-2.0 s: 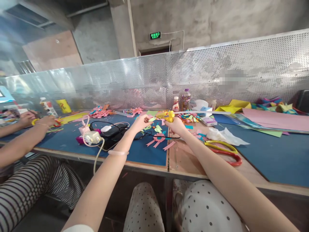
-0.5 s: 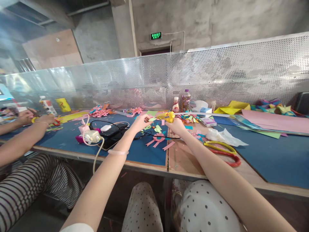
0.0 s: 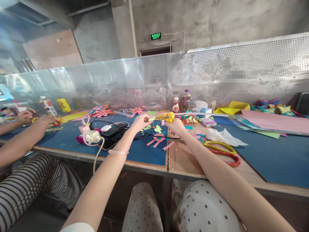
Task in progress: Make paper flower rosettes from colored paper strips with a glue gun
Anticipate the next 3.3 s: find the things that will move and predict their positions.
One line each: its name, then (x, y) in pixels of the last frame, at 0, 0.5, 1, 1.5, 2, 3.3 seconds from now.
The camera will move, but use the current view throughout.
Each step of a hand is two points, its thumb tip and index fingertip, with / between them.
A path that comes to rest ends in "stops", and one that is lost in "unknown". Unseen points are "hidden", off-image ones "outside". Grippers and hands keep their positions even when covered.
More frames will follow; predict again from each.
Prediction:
yellow hot glue gun: (168, 117) (167, 118) (167, 118) (168, 117) (177, 111) (158, 108)
light green paper petal: (152, 119) (151, 119) (151, 119) (151, 118) (150, 117) (161, 114)
left hand: (153, 122)/(150, 121) (152, 122)/(149, 121) (152, 121)/(149, 121) (151, 121)/(149, 120) (151, 119)/(148, 119) (160, 118)/(159, 118)
right hand: (166, 123)/(166, 124) (166, 124)/(166, 126) (166, 124)/(166, 126) (166, 124)/(166, 125) (173, 116)/(171, 118) (164, 117)/(163, 117)

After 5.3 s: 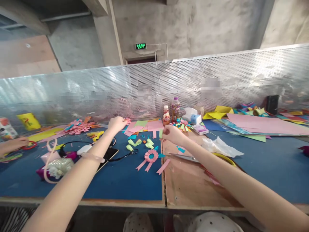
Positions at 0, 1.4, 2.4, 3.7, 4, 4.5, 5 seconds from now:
pink paper flower with blue center: (152, 156) (152, 144) (154, 141) stops
right hand: (163, 138)/(165, 135) (168, 132)/(167, 133) (168, 132)/(168, 132) (163, 134)/(164, 137) (164, 133)/(164, 136) stops

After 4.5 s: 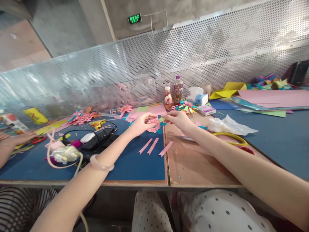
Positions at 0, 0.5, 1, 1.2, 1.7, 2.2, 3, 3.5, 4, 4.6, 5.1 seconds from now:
light green paper petal: (161, 119) (161, 119) (160, 117) (160, 118) (159, 110) (154, 104) (151, 113) (151, 114) (152, 114) (152, 114) (151, 116)
pink paper flower with blue center: (154, 124) (154, 124) (153, 125) (154, 125) (154, 121) (155, 117) (155, 125) (156, 124) (156, 125) (156, 125) (157, 116)
left hand: (157, 124)/(159, 118) (157, 124)/(158, 117) (156, 123)/(157, 115) (156, 124)/(156, 113) (154, 118)/(150, 106) (155, 114)/(148, 106) (152, 115)/(151, 115) (151, 114)/(151, 115) (152, 114)/(149, 114) (153, 115)/(148, 113) (141, 104)/(150, 109)
right hand: (162, 116)/(163, 119) (161, 115)/(161, 118) (163, 112)/(161, 114) (161, 114)/(158, 113) (162, 111)/(161, 108) (159, 117)/(157, 117) (158, 125)/(159, 126) (159, 123)/(160, 125) (159, 124)/(158, 124) (159, 124)/(158, 124) (161, 118)/(163, 118)

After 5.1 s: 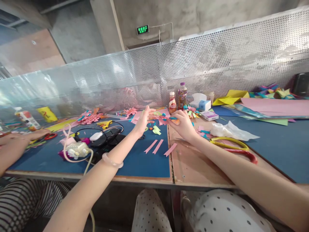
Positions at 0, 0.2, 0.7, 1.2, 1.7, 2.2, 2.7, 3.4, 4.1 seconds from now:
light green paper petal: (157, 118) (157, 119) (156, 125) (156, 127) (156, 129) (155, 124) (160, 112) stops
left hand: (149, 106)/(156, 112) (153, 109)/(159, 117) (160, 120)/(161, 117) (160, 122)/(161, 117) (161, 123)/(161, 118) (157, 115)/(160, 119) (160, 119)/(162, 117) (161, 122)/(162, 120) (162, 121)/(163, 120)
right hand: (167, 121)/(169, 120) (170, 121)/(171, 120) (172, 123)/(168, 125) (170, 125)/(168, 127) (170, 126)/(168, 127) (168, 124)/(168, 125) (167, 122)/(167, 119) stops

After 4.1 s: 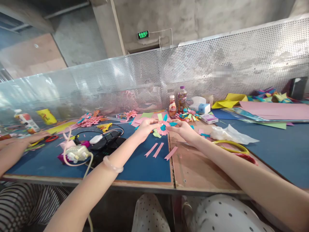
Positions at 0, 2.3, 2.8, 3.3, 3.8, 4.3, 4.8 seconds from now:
yellow hot glue gun: (104, 127) hidden (153, 100) (188, 111) (182, 113) (175, 119) (174, 120)
light green paper petal: (160, 117) (162, 131) stops
light green paper petal: hidden (156, 132) (156, 132) (156, 132) (156, 129) (152, 124) (154, 128)
right hand: (166, 127)/(167, 122) (167, 128)/(171, 136) (168, 119)/(162, 123) (174, 116)/(175, 115) (170, 122)/(173, 120) (167, 126)/(168, 129) (167, 128)/(169, 128)

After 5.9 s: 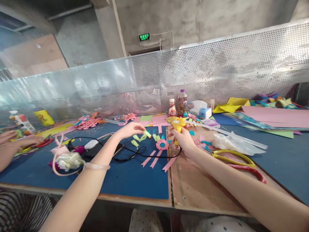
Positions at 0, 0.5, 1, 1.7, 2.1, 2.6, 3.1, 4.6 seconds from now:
yellow hot glue gun: (177, 123) (174, 121) (177, 121) (174, 120) (176, 120) (177, 123) (176, 122) (167, 129)
light green paper petal: (147, 134) (161, 136) (145, 135) (162, 132) (158, 138) (159, 137) (159, 135) (149, 125)
left hand: (145, 132)/(146, 130) (159, 134)/(163, 133) (143, 133)/(146, 129) (164, 136)/(162, 120) (165, 142)/(159, 126) (160, 142)/(157, 132) (160, 138)/(158, 133) (148, 124)/(149, 125)
right hand: (171, 131)/(172, 131) (164, 133)/(168, 130) (167, 131)/(171, 129) (166, 133)/(167, 128) (171, 133)/(170, 129) (174, 135)/(174, 130) (172, 133)/(171, 129) (163, 138)/(166, 141)

